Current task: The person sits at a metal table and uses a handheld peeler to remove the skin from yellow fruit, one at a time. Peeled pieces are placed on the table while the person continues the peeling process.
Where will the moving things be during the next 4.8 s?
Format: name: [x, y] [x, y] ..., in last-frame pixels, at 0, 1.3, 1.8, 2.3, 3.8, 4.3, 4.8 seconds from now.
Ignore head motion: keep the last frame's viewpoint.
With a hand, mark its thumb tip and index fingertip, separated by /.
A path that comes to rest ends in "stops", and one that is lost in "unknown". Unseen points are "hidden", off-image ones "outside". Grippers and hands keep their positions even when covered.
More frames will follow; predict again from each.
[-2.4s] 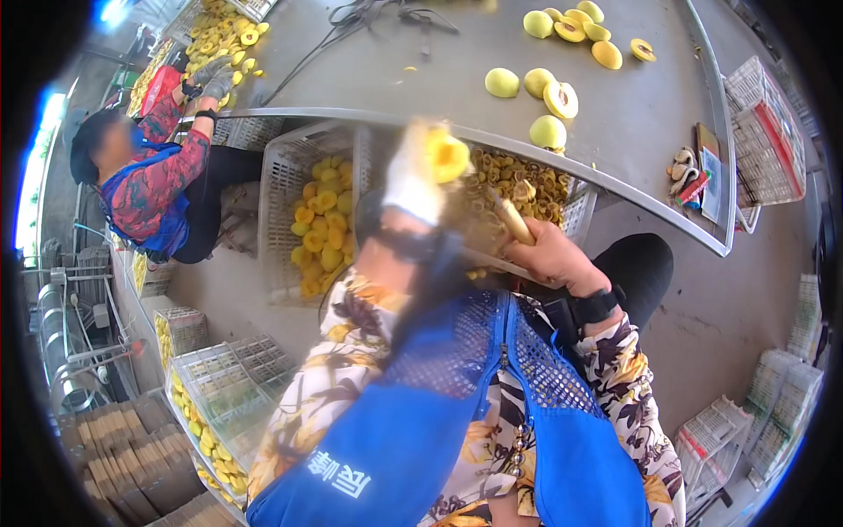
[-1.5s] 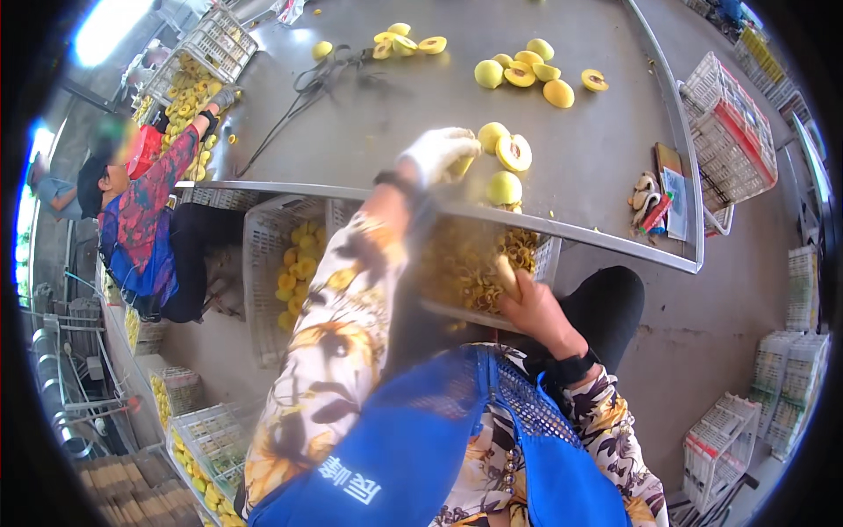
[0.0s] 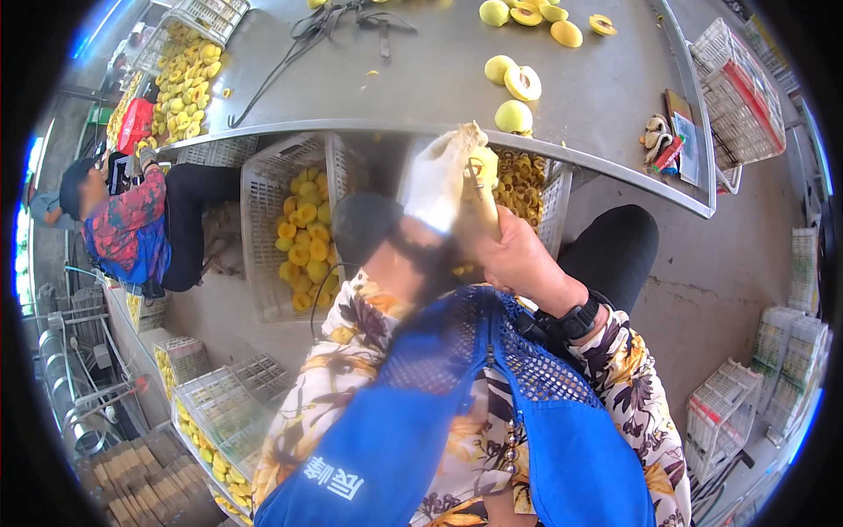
wooden-handled pitting tool: [485, 200] [491, 223] [531, 210] [497, 188] [492, 210] [492, 214] [524, 218]
yellow peach half: [514, 117] [514, 117] [508, 118] [486, 164] [494, 174] [313, 185] hidden
left hand: [469, 133]/[480, 142] [444, 112]/[429, 95] [513, 95]/[517, 88] [470, 142]/[478, 134] [481, 144]/[494, 149] [315, 158]/[307, 155] [510, 78]/[505, 63]
right hand: [478, 236]/[476, 230] [493, 246]/[505, 237] [525, 232]/[534, 222] [496, 220]/[507, 209] [489, 251]/[483, 244] [491, 235]/[501, 218] [521, 237]/[531, 223]

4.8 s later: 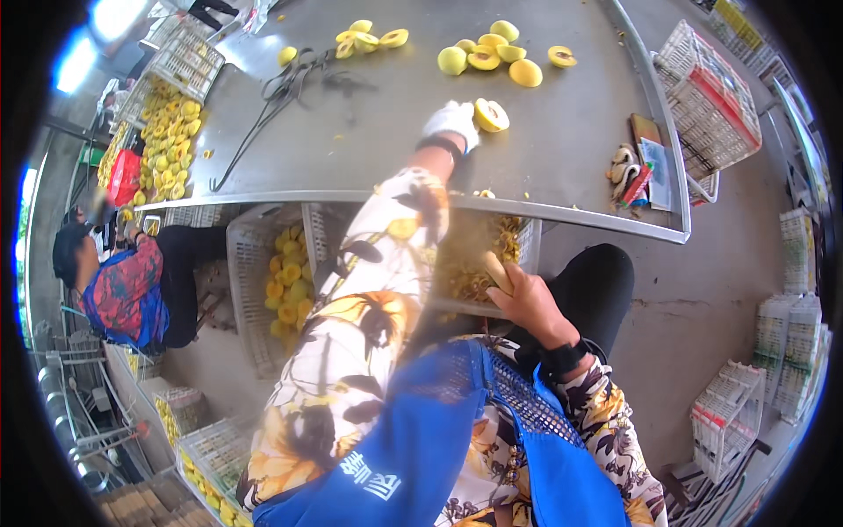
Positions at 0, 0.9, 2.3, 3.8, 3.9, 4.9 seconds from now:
wooden-handled pitting tool: [495, 271] [497, 207] [486, 239] [461, 245] [460, 247] [475, 252]
yellow peach half: [461, 120] [466, 213] [442, 255] [446, 233] [447, 234] [412, 217]
left hand: [474, 127]/[468, 110] [434, 197]/[449, 184] [422, 198]/[458, 219] [448, 197]/[462, 205] [444, 195]/[457, 201] [393, 181]/[420, 185]
right hand: [493, 290]/[502, 275] [471, 218]/[471, 216] [461, 264]/[483, 237] [456, 291]/[460, 280] [449, 289]/[453, 279] [467, 285]/[457, 281]

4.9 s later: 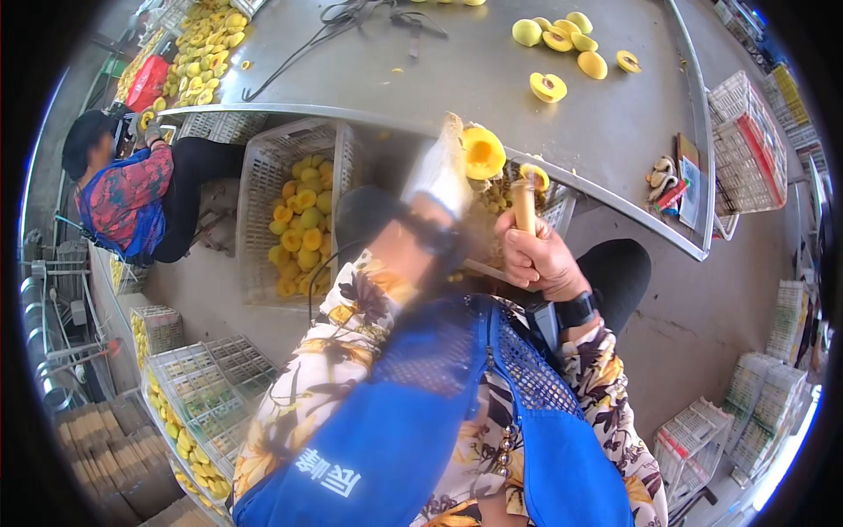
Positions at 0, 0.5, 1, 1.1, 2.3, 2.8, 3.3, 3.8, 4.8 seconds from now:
wooden-handled pitting tool: [524, 207] [503, 226] [583, 235] [607, 213] [512, 211] [504, 222] [498, 223] stops
yellow peach half: [548, 87] [548, 87] [566, 105] [574, 124] [485, 186] [507, 199] [500, 196] [502, 197] hidden
left hand: [458, 119]/[481, 132] [396, 112]/[382, 92] [568, 119]/[568, 99] [568, 144]/[577, 115] [468, 159]/[484, 160] [494, 174]/[501, 165] [498, 165]/[502, 167] [503, 171]/[511, 171] [395, 91]/[378, 68]
right hand: [509, 237]/[500, 232] [504, 245]/[516, 240] [568, 244]/[575, 242] [582, 222]/[588, 216] [502, 230]/[519, 228] [501, 259]/[502, 253] [487, 250]/[493, 244] [487, 260]/[486, 258] [495, 253]/[507, 249]

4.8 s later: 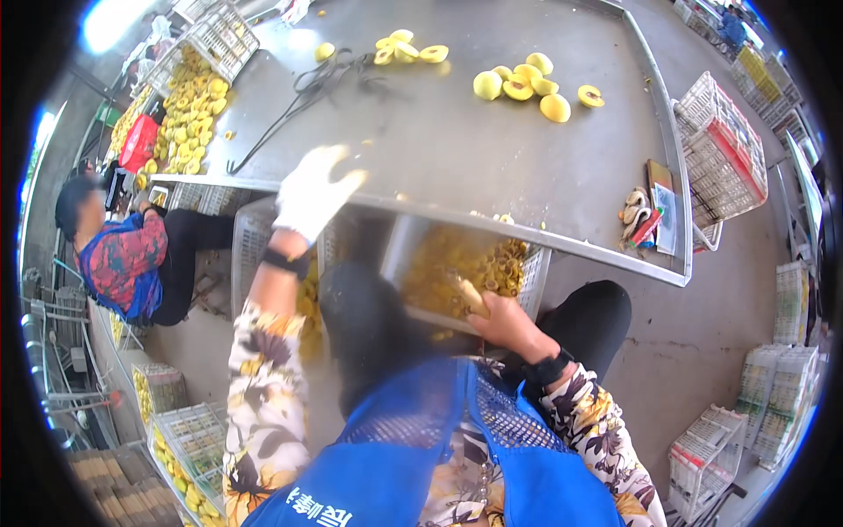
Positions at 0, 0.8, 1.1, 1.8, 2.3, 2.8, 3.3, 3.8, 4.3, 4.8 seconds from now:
wooden-handled pitting tool: [470, 294] [513, 250] [498, 226] [487, 284] [484, 278] [486, 283] [486, 293] [481, 298] [481, 286] [510, 248]
yellow peach half: [487, 86] [484, 113] [469, 195] [489, 255] [485, 249] [488, 250] [313, 243] hidden hidden hidden
yellow peach half: [518, 88] [518, 88] [518, 88] [518, 88] [518, 88] [518, 88] [518, 88] [518, 88] [498, 126] [493, 240]
left hand: [354, 175]/[337, 152] [478, 85]/[486, 93] [461, 168]/[468, 165] [490, 240]/[492, 235] [480, 223]/[483, 219] [478, 222]/[484, 221] [314, 228]/[302, 213] [495, 88]/[494, 68] [503, 139]/[496, 115] [480, 218]/[491, 217]
right hand: [470, 317]/[481, 311] [503, 268]/[513, 259] [495, 253]/[505, 240] [485, 320]/[499, 305] [468, 328]/[476, 308] [481, 317]/[474, 313] [483, 312]/[471, 294] [489, 316]/[494, 311] [486, 308]/[492, 296] [491, 259]/[514, 231]

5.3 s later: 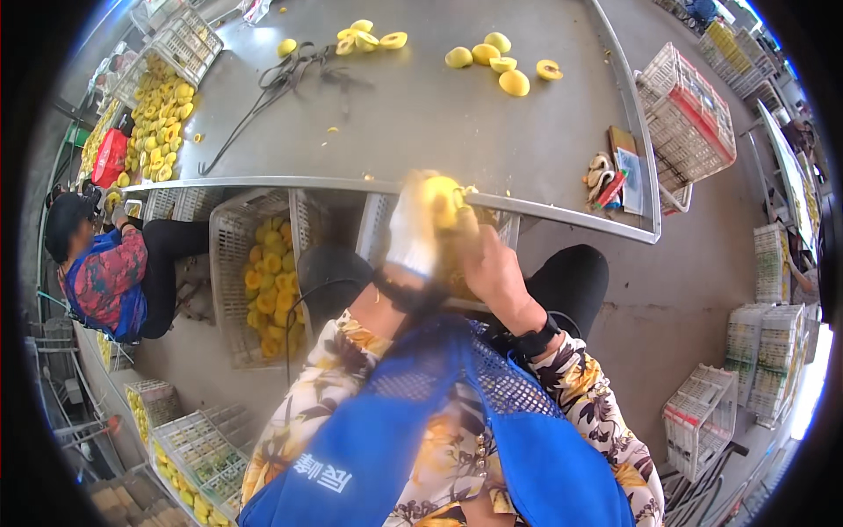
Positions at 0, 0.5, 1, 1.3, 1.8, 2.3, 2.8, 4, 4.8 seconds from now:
wooden-handled pitting tool: [466, 221] [456, 249] [452, 248] [453, 273] [472, 269] [503, 253] [498, 194] [457, 248] [455, 262]
yellow peach half: [441, 200] [456, 221] [454, 214] [289, 236] hidden hidden hidden hidden hidden
yellow peach half: [514, 83] [514, 83] [514, 83] [514, 83] [514, 83] [506, 112] [468, 201] [457, 225] [455, 234]
left hand: [417, 178]/[438, 181] [438, 193]/[447, 189] [432, 184]/[449, 197] [281, 216]/[282, 216] [505, 101]/[504, 82] [514, 97]/[509, 101] [450, 179]/[466, 184] [440, 201]/[452, 199] [455, 199]/[466, 213]
right hand: [462, 248]/[474, 232] [460, 284]/[458, 269] [450, 288]/[444, 284] [452, 290]/[457, 283] [480, 285]/[485, 279] [501, 268]/[508, 255] [472, 213]/[474, 206] [462, 285]/[471, 271] [466, 298]/[472, 284]

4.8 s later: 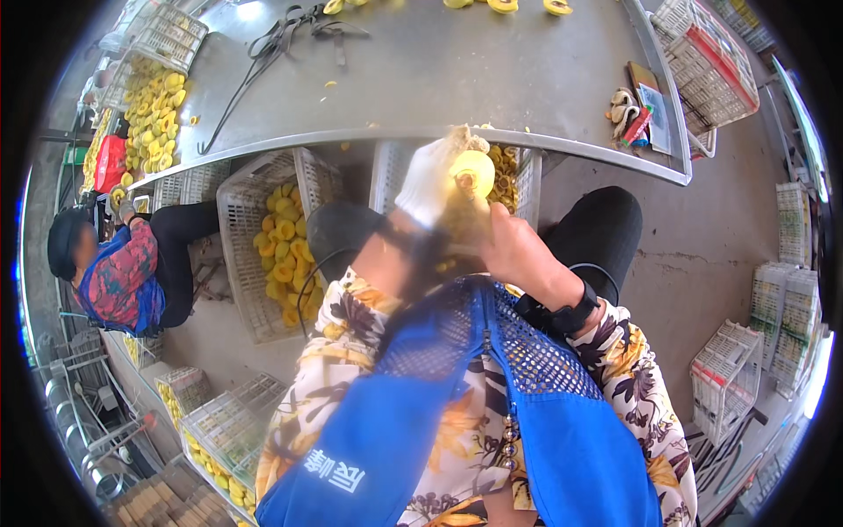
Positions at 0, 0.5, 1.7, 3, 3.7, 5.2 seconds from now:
wooden-handled pitting tool: [474, 204] [474, 208] [462, 216] [519, 171] [467, 205] [465, 208]
yellow peach half: [502, 4] [502, 4] [502, 4] [494, 166] [452, 209] [455, 176]
left hand: [468, 136]/[482, 151] [465, 153]/[471, 147] [370, 89]/[354, 67] [494, 202]/[507, 149] [460, 208]/[468, 197] [438, 162]/[438, 152]
right hand: [489, 243]/[495, 227] [473, 242]/[470, 244] [471, 241]/[475, 227] [497, 188]/[506, 161] [462, 226]/[481, 220] [485, 246]/[477, 231]

